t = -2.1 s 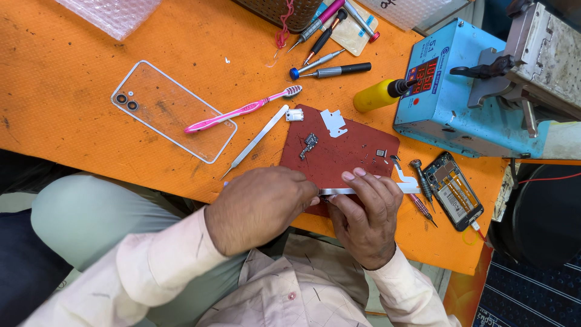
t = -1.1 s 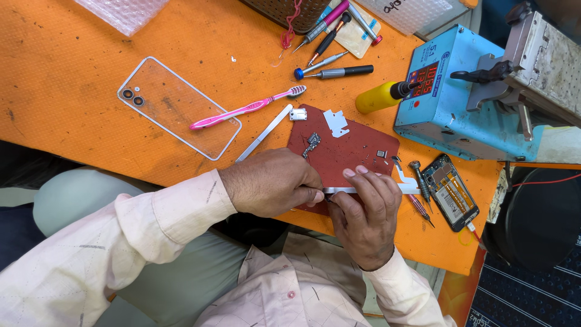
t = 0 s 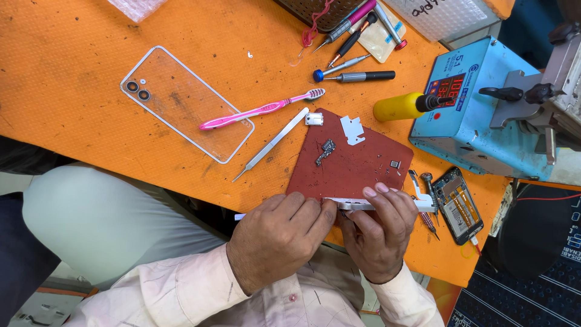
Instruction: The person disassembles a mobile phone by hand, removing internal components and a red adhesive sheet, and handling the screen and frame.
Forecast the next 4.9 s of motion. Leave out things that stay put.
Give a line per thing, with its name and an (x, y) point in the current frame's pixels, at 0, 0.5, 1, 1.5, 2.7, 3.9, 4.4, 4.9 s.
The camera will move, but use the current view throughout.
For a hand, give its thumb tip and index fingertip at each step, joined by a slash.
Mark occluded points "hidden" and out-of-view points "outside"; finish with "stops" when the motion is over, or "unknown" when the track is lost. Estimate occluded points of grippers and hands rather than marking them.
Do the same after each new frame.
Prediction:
white smartphone: (374, 203) (377, 204) (378, 202) (379, 203) (375, 200) (371, 202) (377, 202) (372, 181)
left hand: (318, 226)/(325, 199) (322, 222)/(322, 210) (335, 212)/(328, 213) (323, 225)/(325, 220) (309, 222)/(318, 194) (307, 230)/(320, 207) (303, 233)/(314, 209) (307, 207)/(307, 193)
right hand: (343, 209)/(353, 214) (345, 208)/(354, 212) (344, 206)/(351, 209) (347, 206)/(353, 211) (340, 205)/(354, 211) (339, 207)/(355, 208) (347, 208)/(361, 228) (341, 191)/(358, 166)

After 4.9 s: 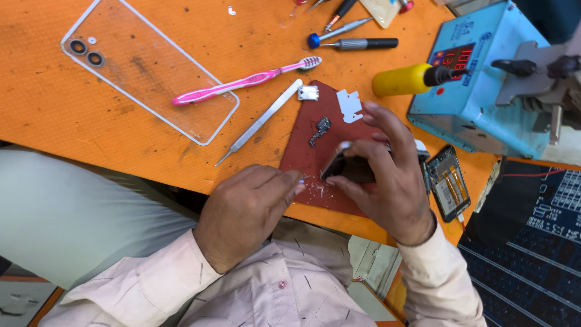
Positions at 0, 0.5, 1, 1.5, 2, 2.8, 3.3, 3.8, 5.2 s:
white smartphone: (368, 165) (367, 164) (372, 176) (376, 173) (375, 173) (374, 175) (372, 177) (373, 175) (369, 182)
blue utility knife: (263, 195) (268, 188) (284, 187) (281, 179) (277, 181) hidden hidden (283, 182) (227, 132)
left hand: (297, 194)/(298, 179) (297, 190)/(296, 175) (316, 182)/(319, 163) (317, 189)/(323, 163) (311, 196)/(318, 167) (326, 185)/(315, 187) (325, 192)/(317, 192) (314, 200)/(310, 189) (287, 174)/(309, 142)
right hand: (333, 175)/(354, 148) (332, 184)/(351, 145) (330, 190)/(350, 159) (331, 182)/(351, 175) (333, 179)/(354, 175) (334, 182)/(351, 183) (332, 184)/(350, 186) (340, 180)/(351, 184) (351, 195)/(362, 183)

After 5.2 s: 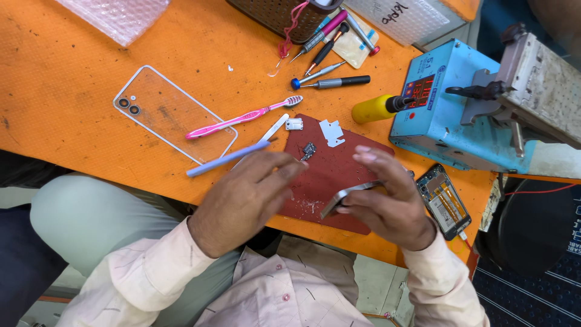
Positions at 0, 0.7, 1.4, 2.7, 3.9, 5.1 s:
white smartphone: (356, 193) (379, 220) (373, 221) (375, 219) (354, 224) (356, 212)
blue utility knife: (230, 157) (225, 135) stops
left hand: (280, 188)/(295, 161) (374, 276)/(399, 200) (384, 275)/(394, 232) (388, 277)/(402, 232) (386, 276)/(371, 231) (378, 250)/(372, 228)
right hand: (342, 206)/(349, 195) (401, 241)/(393, 218) (384, 245)/(393, 252) (390, 249)/(379, 251) (370, 241)/(374, 257) (370, 241)/(372, 260)

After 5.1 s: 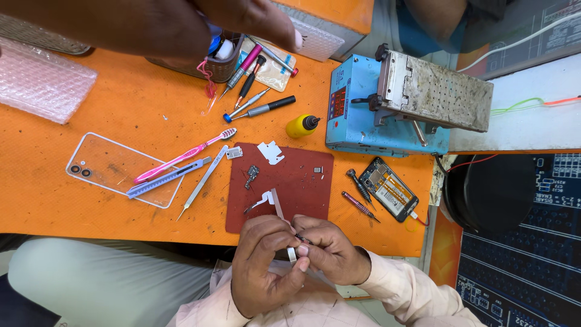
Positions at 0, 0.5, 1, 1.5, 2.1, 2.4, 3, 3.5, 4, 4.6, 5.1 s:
left hand: (302, 257)/(292, 239) (301, 257)/(290, 237) (298, 257)/(289, 237) (295, 251)/(285, 234) (296, 249)/(287, 234) (297, 248)/(289, 233) (302, 248)/(293, 233) (320, 268)/(296, 234) (304, 250)/(294, 237) (310, 252)/(301, 240) (309, 247)/(301, 235)
right hand: (301, 249)/(311, 265) (300, 248)/(309, 262) (300, 247)/(305, 259) (301, 241)/(300, 255) (305, 241)/(290, 251) (306, 239)/(294, 251) (310, 240)/(289, 237) (312, 242)/(287, 233) (316, 236)/(300, 243) (320, 221)/(324, 218) (325, 247)/(309, 232)

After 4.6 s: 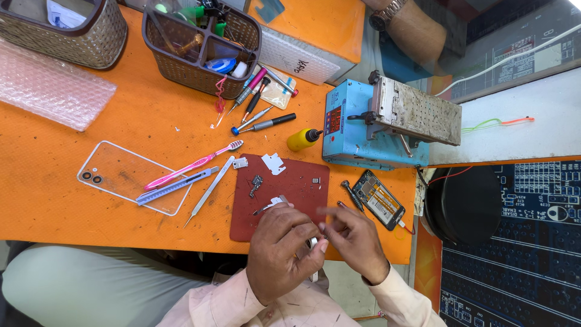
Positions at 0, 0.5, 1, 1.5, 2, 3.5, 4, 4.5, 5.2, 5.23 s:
white smartphone: (298, 225) (300, 227) (303, 226) (307, 243) (306, 234) (292, 231) (293, 233) (296, 239) (302, 241) (302, 240)
yellow squeeze bottle with black cap: (302, 139) (302, 139) (302, 139) (302, 139) (267, 122) (193, 116) stops
left hand: (323, 244)/(315, 233) (322, 241)/(315, 229) (323, 241)/(318, 231) (314, 204)/(302, 186) (277, 128)/(265, 106) (307, 247)/(302, 228) (310, 248)/(302, 231) (313, 247)/(307, 229) (317, 278)/(314, 222) (317, 278)/(315, 223)
right hand: (325, 226)/(327, 224) (331, 247)/(314, 237) (330, 240)/(300, 244) (325, 244)/(310, 252) (333, 232)/(309, 239) (307, 242)/(300, 256) (309, 241)/(297, 251) (314, 234)/(310, 250) (324, 229)/(307, 229) (326, 229)/(308, 225)

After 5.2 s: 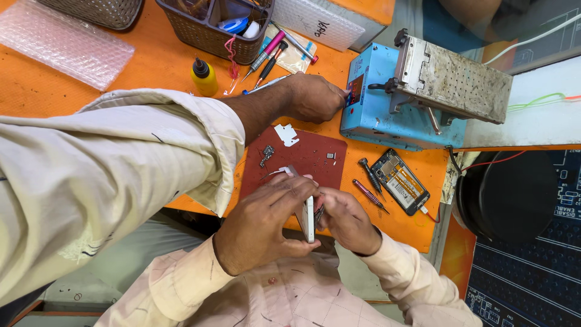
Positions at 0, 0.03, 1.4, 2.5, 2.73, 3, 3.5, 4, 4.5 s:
red suction cup with metal ring: (320, 209) (320, 207) (333, 206) (319, 195) (317, 201) (313, 207) (313, 209) (315, 206) (321, 212)
left hand: (313, 244)/(312, 186) (313, 244)/(313, 187) (320, 243)/(325, 189) (315, 237)/(308, 179) (312, 226)/(307, 185) (304, 225)/(305, 194) (299, 229)/(302, 197) (309, 229)/(309, 194) (312, 252)/(314, 195)
right hand: (330, 199)/(313, 198) (333, 199)/(314, 194) (332, 210)/(312, 200) (314, 205)/(295, 199) (311, 208)/(294, 204) (309, 216)/(293, 209) (310, 217)/(300, 226) (318, 214)/(307, 217) (331, 213)/(309, 214)

